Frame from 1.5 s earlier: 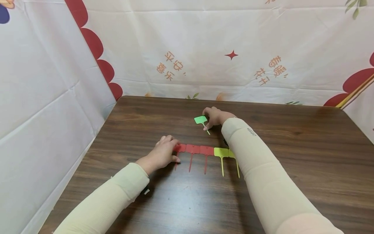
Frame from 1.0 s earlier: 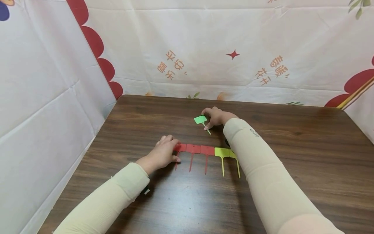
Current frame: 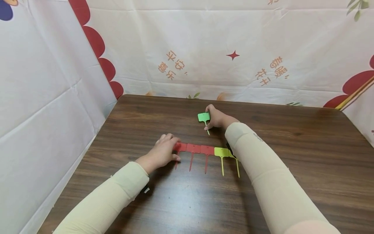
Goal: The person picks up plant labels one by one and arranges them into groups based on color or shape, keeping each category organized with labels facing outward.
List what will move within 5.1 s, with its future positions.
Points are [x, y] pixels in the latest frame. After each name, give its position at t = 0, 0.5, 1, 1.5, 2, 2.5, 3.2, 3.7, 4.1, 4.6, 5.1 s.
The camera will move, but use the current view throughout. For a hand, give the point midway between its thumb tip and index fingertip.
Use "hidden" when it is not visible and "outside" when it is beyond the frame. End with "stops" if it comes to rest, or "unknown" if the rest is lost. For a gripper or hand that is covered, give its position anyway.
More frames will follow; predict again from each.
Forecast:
green T-shaped plant label: [204, 118] [206, 119] [208, 118] [212, 113] [219, 112] [234, 112] [247, 117] [256, 123] [266, 130] [276, 138] [286, 146]
right hand: [211, 120] [213, 120] [215, 119] [219, 115] [227, 113] [240, 113] [254, 118] [264, 125] [273, 132] [284, 141] [293, 149]

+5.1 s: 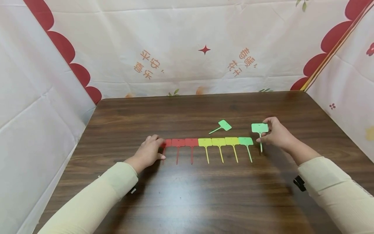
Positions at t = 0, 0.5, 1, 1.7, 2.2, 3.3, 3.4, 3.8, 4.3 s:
green T-shaped plant label: [259, 129] [266, 134] [266, 140] [264, 142] [264, 142] [262, 141] stops
right hand: [266, 131] [272, 136] [272, 142] [271, 144] [270, 144] [267, 142] stops

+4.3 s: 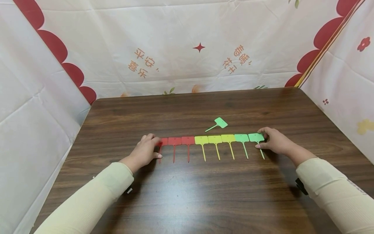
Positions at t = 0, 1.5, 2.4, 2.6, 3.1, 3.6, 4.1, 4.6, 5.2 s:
right hand: [262, 139] [262, 138] [249, 119] [242, 116] [232, 120] [226, 123] [226, 125] [226, 125] [225, 122]

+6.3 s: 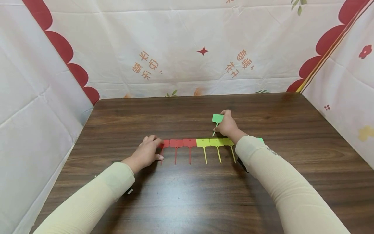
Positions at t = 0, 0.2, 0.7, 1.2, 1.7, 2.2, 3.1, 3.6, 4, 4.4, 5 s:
green T-shaped plant label: [218, 120] [218, 119] [219, 117] [225, 115] [231, 115] [240, 119] [261, 129] [267, 133] [271, 135] [273, 138] [272, 140]
right hand: [224, 121] [224, 120] [226, 118] [231, 116] [238, 116] [247, 120] [267, 130] [274, 134] [278, 137] [280, 140] [279, 142]

